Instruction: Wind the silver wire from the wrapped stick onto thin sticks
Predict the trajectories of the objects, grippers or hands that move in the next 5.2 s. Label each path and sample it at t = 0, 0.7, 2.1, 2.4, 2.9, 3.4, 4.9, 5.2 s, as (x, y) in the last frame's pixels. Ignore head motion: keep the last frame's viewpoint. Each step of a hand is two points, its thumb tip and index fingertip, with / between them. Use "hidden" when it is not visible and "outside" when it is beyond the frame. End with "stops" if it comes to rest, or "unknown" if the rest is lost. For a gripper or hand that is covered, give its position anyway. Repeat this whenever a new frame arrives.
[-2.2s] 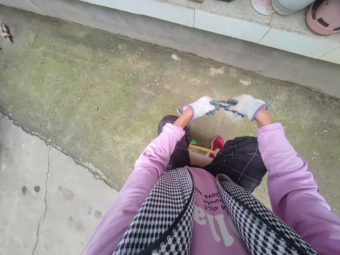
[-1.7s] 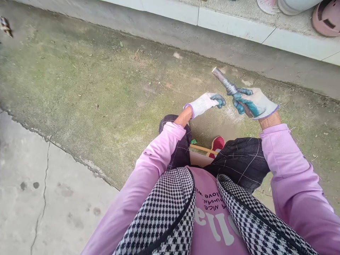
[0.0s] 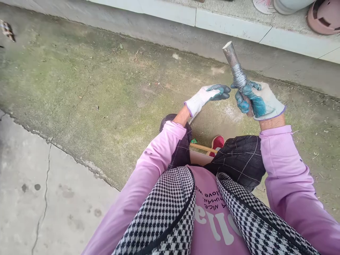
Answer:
wooden stick wrapped with silver wire: (240, 79) (258, 82) (267, 93) (269, 94) (267, 95) (263, 106) (226, 122) (224, 126)
left hand: (232, 88)/(228, 89) (227, 105)/(218, 106) (218, 119)/(216, 124) (213, 114)/(215, 117) (220, 114)/(211, 117) (218, 121)/(214, 123) (213, 120)/(212, 118) (212, 117)/(208, 116)
right hand: (238, 87)/(222, 81) (245, 90)/(247, 94) (255, 94)/(256, 98) (257, 96)/(255, 99) (256, 98)/(255, 102) (239, 120)/(244, 111) (214, 132)/(223, 128) (213, 137)/(219, 133)

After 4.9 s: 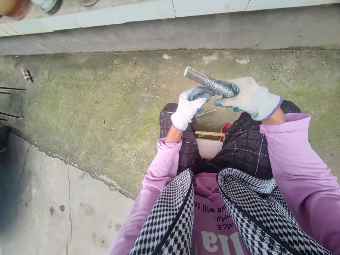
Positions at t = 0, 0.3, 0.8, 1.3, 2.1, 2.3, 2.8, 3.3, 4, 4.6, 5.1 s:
wooden stick wrapped with silver wire: (223, 89) (223, 95) (234, 81) (234, 80) (234, 75) (247, 62) (235, 68) (228, 75) (231, 72) (227, 84) (231, 83)
left hand: (210, 94)/(209, 93) (209, 92)/(204, 93) (216, 95)/(211, 97) (218, 98)/(215, 93) (211, 102)/(213, 99) (213, 113)/(217, 109) (218, 104)/(214, 105) (218, 101)/(215, 92) (207, 87)/(205, 89) (206, 88)/(199, 94) (201, 87)/(196, 94)
right hand: (213, 105)/(222, 97) (214, 112)/(220, 106) (213, 102)/(223, 96) (212, 103)/(222, 95) (210, 95)/(222, 93) (214, 85)/(227, 84) (210, 95)/(219, 89) (205, 98)/(222, 95) (209, 95)/(219, 90) (217, 100)/(216, 96) (218, 101)/(223, 101)

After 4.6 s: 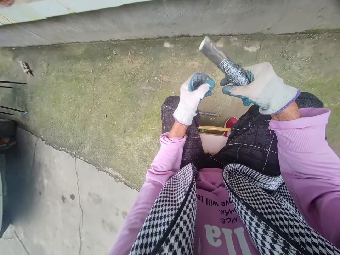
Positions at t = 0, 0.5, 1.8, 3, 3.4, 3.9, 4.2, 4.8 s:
wooden stick wrapped with silver wire: (235, 74) (241, 72) (232, 74) (233, 77) (231, 77) (227, 87) (239, 76) (267, 49)
left hand: (212, 79)/(204, 85) (206, 78)/(200, 85) (198, 73)/(201, 74) (211, 92)/(205, 88) (208, 92)/(203, 91) (202, 83)/(198, 80) (208, 93)/(209, 89) (212, 103)/(212, 100)
right hand: (223, 92)/(222, 88) (225, 93)/(231, 92) (205, 89)/(215, 90) (211, 97)/(220, 92) (215, 96)/(220, 92) (215, 101)/(220, 99) (217, 99)/(227, 95) (232, 76)/(245, 74)

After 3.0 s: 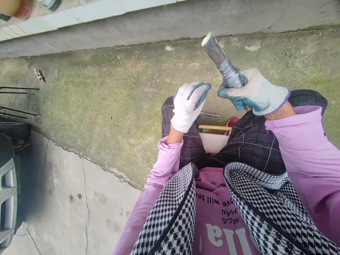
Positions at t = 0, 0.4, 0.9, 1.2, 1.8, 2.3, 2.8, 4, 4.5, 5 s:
wooden stick wrapped with silver wire: (231, 75) (229, 76) (225, 85) (236, 75) (263, 47) (278, 37) (279, 45) (275, 60) (248, 86) (236, 98)
left hand: (210, 91)/(204, 87) (207, 92)/(203, 90) (202, 82)/(198, 80) (207, 92)/(208, 88) (212, 102)/(212, 99) (212, 101)/(211, 100) (204, 96)/(201, 99) (200, 101)/(199, 105) (192, 89)/(193, 92) (206, 85)/(199, 91)
right hand: (210, 96)/(219, 91) (214, 95)/(219, 90) (214, 100)/(219, 98) (216, 97)/(225, 93) (229, 74)/(243, 73) (246, 52)/(255, 57) (253, 57)/(264, 55) (263, 86)/(258, 78) unknown

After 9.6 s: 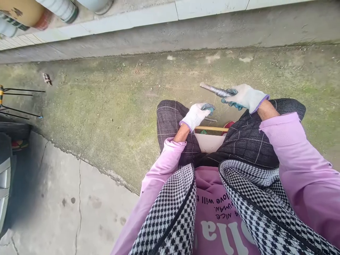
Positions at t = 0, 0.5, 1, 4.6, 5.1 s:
wooden stick wrapped with silver wire: (223, 93) (219, 116) (218, 109) (215, 106) (215, 104)
left hand: (210, 110)/(215, 110) (206, 108)/(208, 109) (209, 107)/(210, 108) (215, 108)/(213, 102) (215, 108)/(215, 102)
right hand: (220, 104)/(225, 101) (222, 127)/(227, 120) (216, 110)/(225, 109) unknown

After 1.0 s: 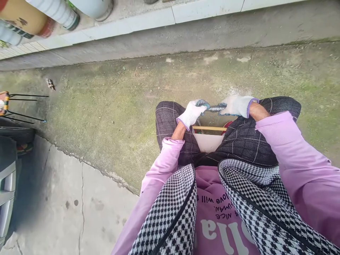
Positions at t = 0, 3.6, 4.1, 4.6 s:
wooden stick wrapped with silver wire: (216, 108) (214, 106) (213, 104) (201, 96)
left hand: (208, 107)/(208, 108) (213, 108)/(212, 102) (213, 108)/(213, 102) (203, 93)/(199, 93)

